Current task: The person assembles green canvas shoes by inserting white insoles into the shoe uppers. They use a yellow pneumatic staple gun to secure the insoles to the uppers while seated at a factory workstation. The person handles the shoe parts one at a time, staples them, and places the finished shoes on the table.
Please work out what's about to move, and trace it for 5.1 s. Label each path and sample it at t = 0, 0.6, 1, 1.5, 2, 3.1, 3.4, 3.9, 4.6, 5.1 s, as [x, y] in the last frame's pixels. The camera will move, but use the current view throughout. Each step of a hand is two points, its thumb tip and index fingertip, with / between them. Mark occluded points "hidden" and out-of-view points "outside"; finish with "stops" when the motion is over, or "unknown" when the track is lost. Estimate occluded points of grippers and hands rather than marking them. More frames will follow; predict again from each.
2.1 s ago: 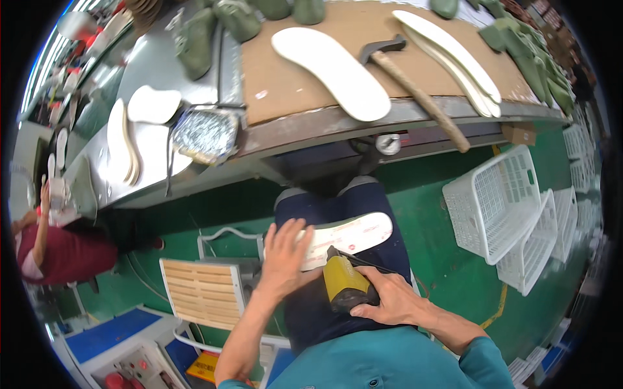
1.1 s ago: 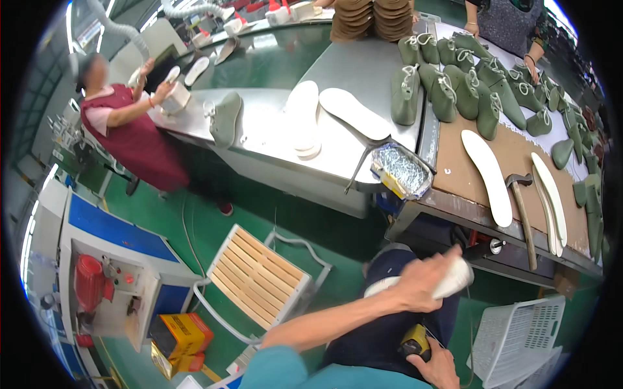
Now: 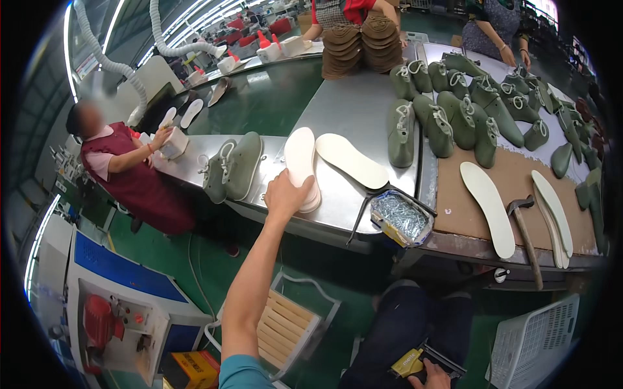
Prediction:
yellow pneumatic staple gun: [421, 363] [420, 363] [418, 362] [418, 362] [428, 371] [428, 371] [428, 371] [424, 371] [461, 353] [413, 344]
white insole with red print: [300, 160] [298, 151] [287, 158] [273, 136] [518, 289] [418, 311] [423, 322] [435, 322] [429, 324] [428, 319]
green laced shoe last: [401, 133] [401, 133] [401, 133] [401, 133] [401, 133] [411, 289] [417, 325] [418, 324] [420, 328] [425, 325]
left hand: [309, 179]/[286, 174] [301, 175]/[277, 163] [284, 164]/[265, 164] [269, 165]/[259, 159] [424, 165]/[404, 139] [434, 353]/[443, 325] [441, 339]/[451, 305] [435, 336]/[450, 308] [433, 334]/[452, 311] [388, 337]/[402, 303]
right hand: [413, 378]/[427, 359] [426, 368]/[431, 356] [428, 363]/[433, 348] [425, 360]/[433, 341] [479, 335]/[474, 316] [438, 327]/[437, 306] [447, 336]/[458, 321] [404, 387]/[413, 366] [444, 374]/[453, 355] [406, 368]/[415, 346]

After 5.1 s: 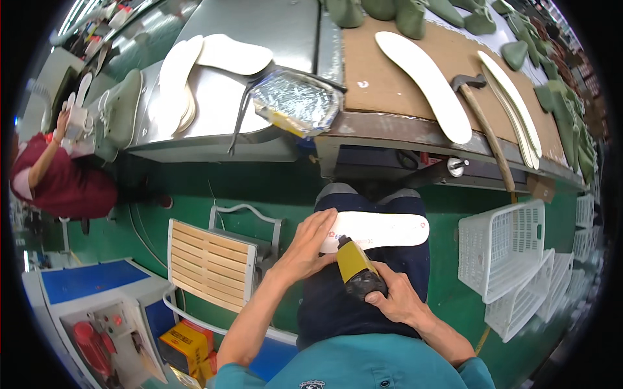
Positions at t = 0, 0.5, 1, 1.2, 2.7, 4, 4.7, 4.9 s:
yellow pneumatic staple gun: [358, 269] [380, 295] [388, 284] [385, 282] [388, 290] stops
green laced shoe last: [373, 236] [369, 237] [244, 93] [107, 94] [151, 93] stops
white insole with red print: [428, 84] [428, 84] [428, 84] [428, 84] [483, 136] [350, 230] [373, 234] [372, 234]
green laced shoe last: [344, 11] [344, 11] [344, 11] [344, 11] [344, 11] [352, 239] [364, 239] [360, 238]
left hand: [333, 256]/[336, 213] [376, 247]/[387, 207] [217, 74]/[192, 63] [104, 93]/[87, 119] [312, 34]/[294, 26] [396, 253]/[393, 206] [388, 253]/[400, 218] [383, 253]/[397, 218]
right hand: [361, 298]/[368, 264] [379, 321]/[394, 282] [390, 302]/[393, 282] [388, 299]/[390, 281] [469, 214]/[469, 170] [390, 246]/[384, 220] [372, 304]/[376, 284] [377, 308]/[377, 285]

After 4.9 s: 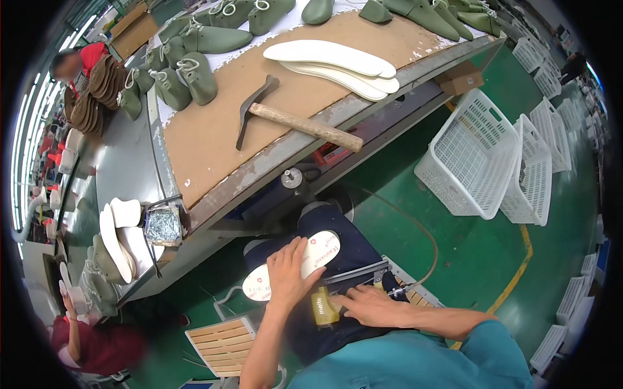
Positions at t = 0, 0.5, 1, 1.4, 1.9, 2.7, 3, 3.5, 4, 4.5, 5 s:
yellow pneumatic staple gun: [347, 299] [374, 276] [345, 279] [317, 301] [306, 304] [338, 300] stops
white insole with red print: [291, 265] [291, 266] [291, 267] [302, 264] [292, 269] [327, 315] [294, 276] [230, 282] [118, 242] hidden hidden
green laced shoe last: [294, 270] [295, 267] [288, 269] [276, 257] [258, 271] [310, 304] [313, 263] [244, 267] [76, 290] [66, 262] [66, 262]
white insole with red print: [126, 212] [126, 212] [126, 212] [126, 212] [126, 212] [126, 212] [126, 212] [126, 212] [126, 212] [144, 170] [123, 158]
stack of pale insoles: [115, 243] [115, 243] [115, 243] [115, 243] [115, 243] [115, 243] [115, 240] [122, 195] stops
left hand: [319, 270]/[303, 240] [319, 272]/[303, 242] [321, 271]/[307, 241] [292, 291]/[275, 271] [290, 293]/[270, 284] [288, 301]/[290, 291] [146, 250]/[122, 253] [117, 217]/[120, 206] [137, 256]/[113, 254] [168, 165]/[145, 165] [149, 173]/[131, 147]
right hand: [349, 314]/[335, 297] [379, 302]/[376, 263] [347, 310]/[353, 268] [319, 329]/[322, 286] [308, 334]/[306, 294] [378, 244]/[348, 264] [385, 264]/[344, 261] [318, 276]/[288, 256] [214, 321]/[202, 309] [364, 249]/[357, 242] [321, 271]/[313, 263]

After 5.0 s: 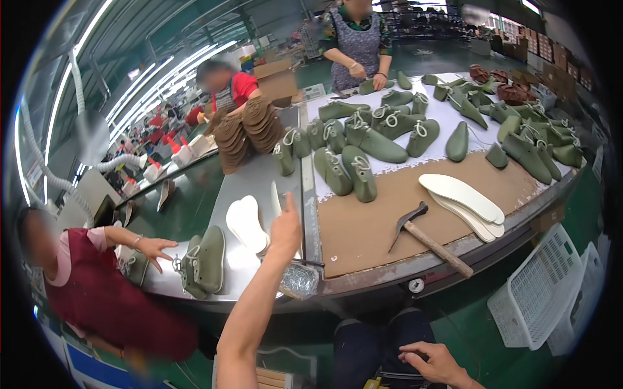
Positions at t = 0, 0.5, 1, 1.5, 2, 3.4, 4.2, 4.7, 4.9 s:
yellow pneumatic staple gun: [391, 382] [391, 382] [391, 382] [391, 382] [391, 382] [424, 371] [363, 377] outside [394, 386]
white insole with red print: [276, 202] [436, 265] [422, 325] [384, 282] [351, 343] [371, 348] [379, 346] stops
green laced shoe last: [333, 171] [333, 171] [331, 173] [341, 254] [348, 329] [369, 354] [382, 351] [383, 348] [387, 342]
left hand: [290, 226]/[283, 197] [400, 314]/[408, 295] [337, 168]/[321, 152] [335, 281]/[324, 253] [380, 364]/[371, 337] [396, 356]/[394, 328] [351, 374]/[345, 346] [370, 368]/[358, 337] [403, 343]/[403, 310]
right hand: [407, 356]/[402, 349] [420, 305]/[400, 303] [426, 361]/[416, 351] [381, 327]/[378, 316] [379, 352]/[369, 332] [424, 388]/[432, 362] outside/[373, 371] outside/[399, 378] outside/[405, 378]

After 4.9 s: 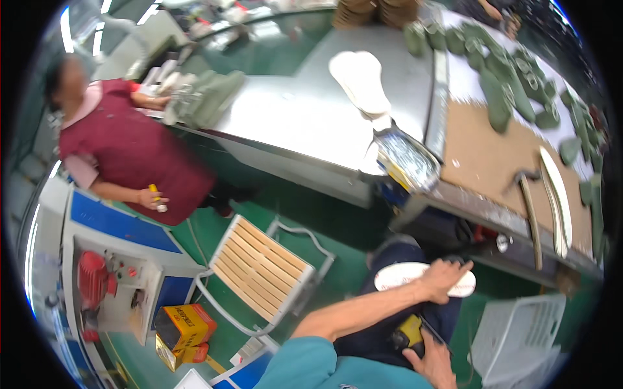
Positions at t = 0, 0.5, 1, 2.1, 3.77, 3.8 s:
green laced shoe last: [428, 283] [243, 110] [235, 106] stops
white insole with red print: [559, 194] [559, 194] [554, 189] [550, 187] [422, 290] [422, 291]
green laced shoe last: [496, 99] [496, 99] [496, 99] [484, 130] hidden hidden
left hand: [441, 293]/[463, 260] [237, 120]/[225, 118] [324, 103]/[312, 80] [475, 144]/[479, 112] [420, 305]/[433, 268] [420, 305]/[434, 269]
right hand: [408, 354]/[423, 331] [395, 352]/[408, 333] [557, 226]/[565, 219] [550, 222]/[556, 214] [421, 294]/[428, 275] [424, 294]/[432, 275]

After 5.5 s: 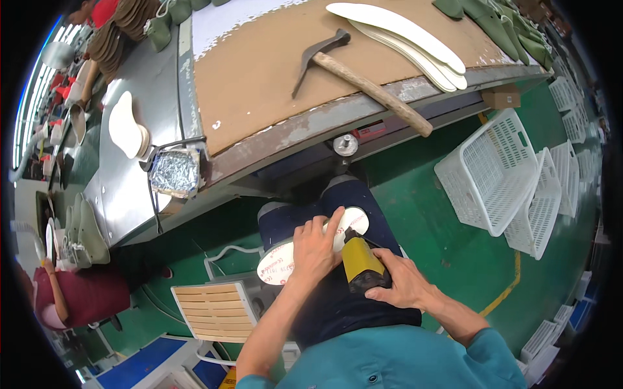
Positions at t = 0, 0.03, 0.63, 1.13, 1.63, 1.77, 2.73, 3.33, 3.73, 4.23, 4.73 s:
yellow pneumatic staple gun: [363, 265] [361, 265] [304, 292] [336, 301] [346, 282] [344, 282] [341, 277] [349, 279] [474, 51] [418, 2] [418, 2]
white insole with red print: [312, 246] [311, 247] [316, 246] [315, 240] [120, 255] hidden hidden hidden hidden hidden hidden
green laced shoe last: [315, 251] [314, 252] [310, 231] [316, 247] [103, 236] [100, 230] [93, 217] stops
pale pinkish insole: hidden hidden hidden hidden [104, 144] [104, 144] [108, 126] [91, 135] [139, 7] outside outside
left hand: [343, 245]/[339, 210] [343, 246]/[339, 210] [295, 279]/[274, 252] [331, 247]/[318, 216] [92, 270]/[91, 269] [102, 248]/[101, 258] [150, 137]/[129, 134] [101, 213]/[109, 192] [115, 156]/[125, 129] [352, 101]/[332, 58] [181, 20]/[162, 24]
right hand: [364, 296]/[373, 252] [363, 297]/[372, 252] [320, 320]/[320, 275] [348, 322]/[354, 279] [353, 297]/[359, 262] [349, 298]/[355, 263] [355, 277]/[356, 259] [361, 293]/[357, 268] [483, 87]/[485, 65] [343, 47]/[329, 60] [333, 34]/[335, 6]

